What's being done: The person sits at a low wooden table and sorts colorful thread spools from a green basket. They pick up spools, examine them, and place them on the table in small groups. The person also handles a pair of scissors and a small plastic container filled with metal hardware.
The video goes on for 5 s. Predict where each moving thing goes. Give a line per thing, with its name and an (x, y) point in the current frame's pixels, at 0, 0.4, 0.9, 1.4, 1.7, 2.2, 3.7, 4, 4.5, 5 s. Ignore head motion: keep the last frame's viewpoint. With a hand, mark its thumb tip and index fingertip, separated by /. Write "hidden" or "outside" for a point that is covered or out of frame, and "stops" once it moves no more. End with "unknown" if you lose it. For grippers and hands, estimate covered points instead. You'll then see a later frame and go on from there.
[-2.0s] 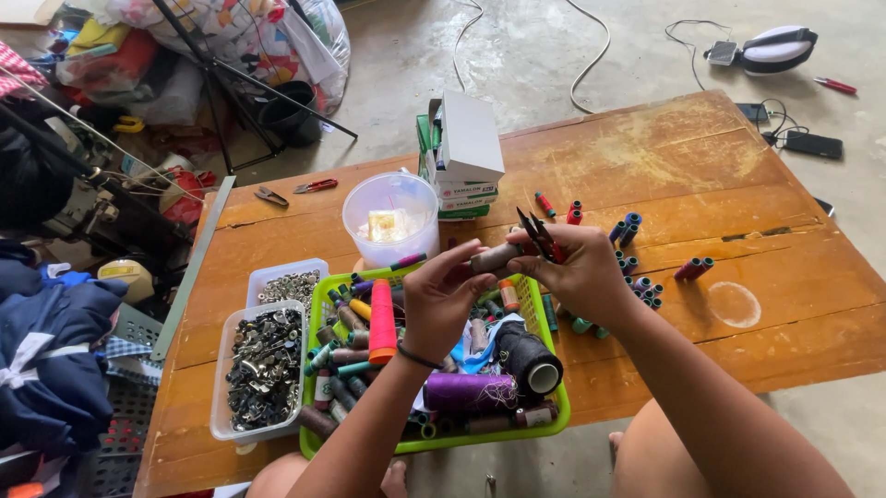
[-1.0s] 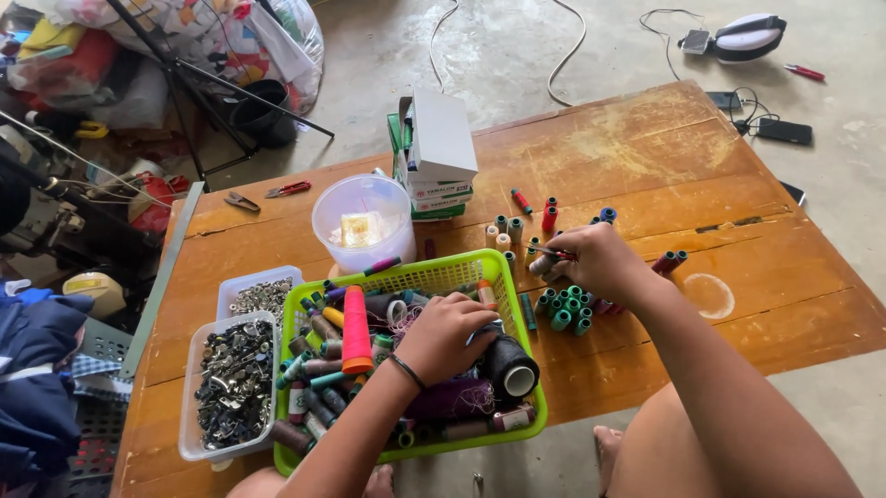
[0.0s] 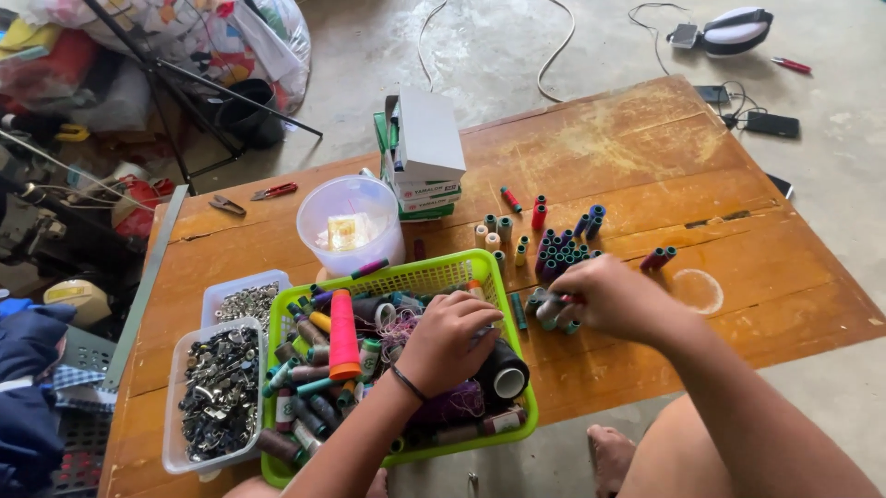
red and black thread snips: (565, 297) (609, 308) (611, 326) (611, 324) (620, 306) (627, 311) (623, 304) (656, 286) (571, 260) (452, 313)
gray thread spool: (550, 308) (592, 319) (606, 330) (612, 334) (615, 337) (626, 324) (634, 328) (626, 330) stops
gray thread spool: hidden hidden hidden (592, 334) (597, 340) (610, 324) (616, 330) stops
left hand: (499, 333)/(502, 320) (529, 352)/(528, 345) (623, 391)/(615, 335) (598, 353)/(572, 306) (604, 349)/(594, 331) (612, 330)/(611, 317) (624, 336)/(593, 294) (640, 341)/(598, 289) (540, 294)/(522, 253) (400, 323)/(401, 318)
right hand: (565, 313)/(552, 302) (607, 330)/(598, 308) (605, 346)/(604, 321) (597, 350)/(599, 321) (616, 324)/(630, 314) (641, 321)/(639, 328) (634, 338)/(627, 302) (647, 322)/(644, 274) (557, 285)/(560, 259) (441, 333)/(442, 319)

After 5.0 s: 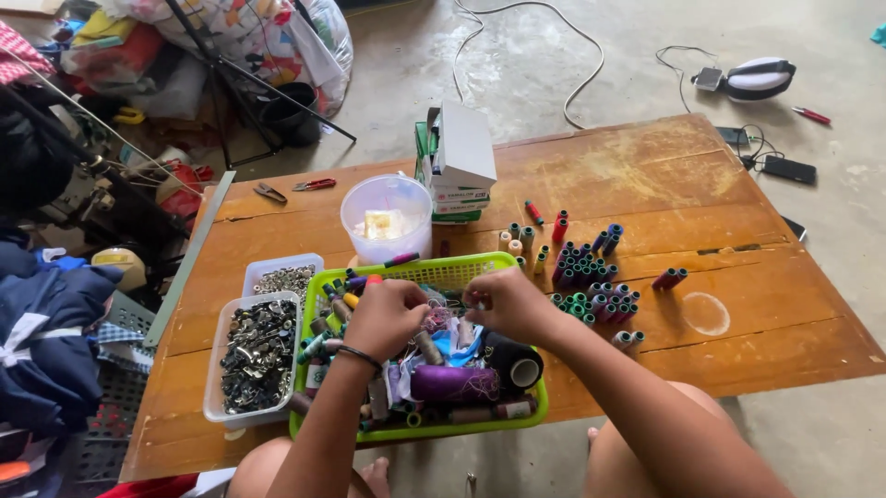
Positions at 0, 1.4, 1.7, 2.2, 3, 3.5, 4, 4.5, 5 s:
red and black thread snips: (478, 303) (475, 293) (499, 267) (515, 230) (500, 253) (499, 257) (497, 259) (500, 258) (505, 258)
olive-gray thread spool: (428, 347) (458, 306) (476, 286) (475, 258) (466, 275) (468, 272) (468, 277) (472, 274) (475, 273)
left hand: (429, 308)/(430, 304) (433, 278)/(457, 265) (441, 284)/(467, 269) (446, 296)/(446, 245) (481, 285)/(470, 259) (483, 282)/(472, 256) (480, 281)/(473, 258) (471, 275)/(470, 260) (469, 272)/(470, 261)
right hand: (467, 320)/(468, 307) (461, 306)/(458, 290) (475, 272)/(471, 257) (493, 244)/(491, 243) (471, 272)/(472, 258) (476, 271)/(472, 255) (477, 275)/(471, 258) stops

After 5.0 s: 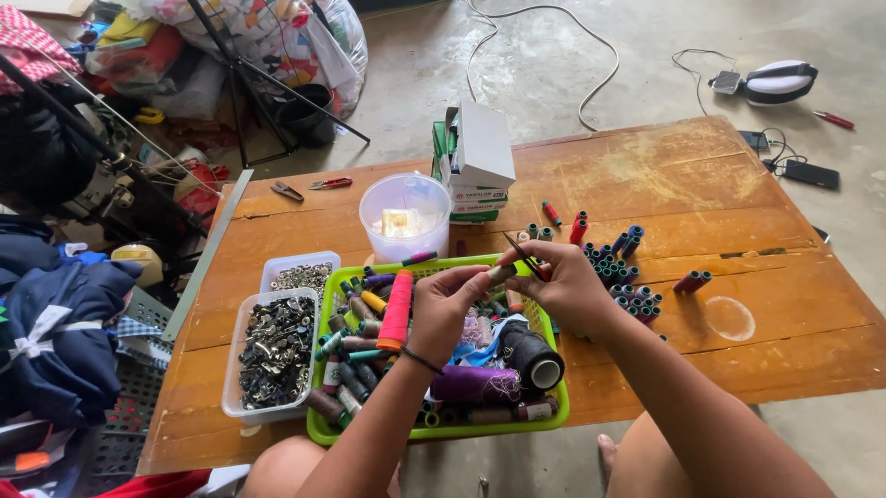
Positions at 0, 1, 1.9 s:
left hand: (490, 274)/(491, 263) (490, 282)/(481, 273) (502, 285)/(496, 280)

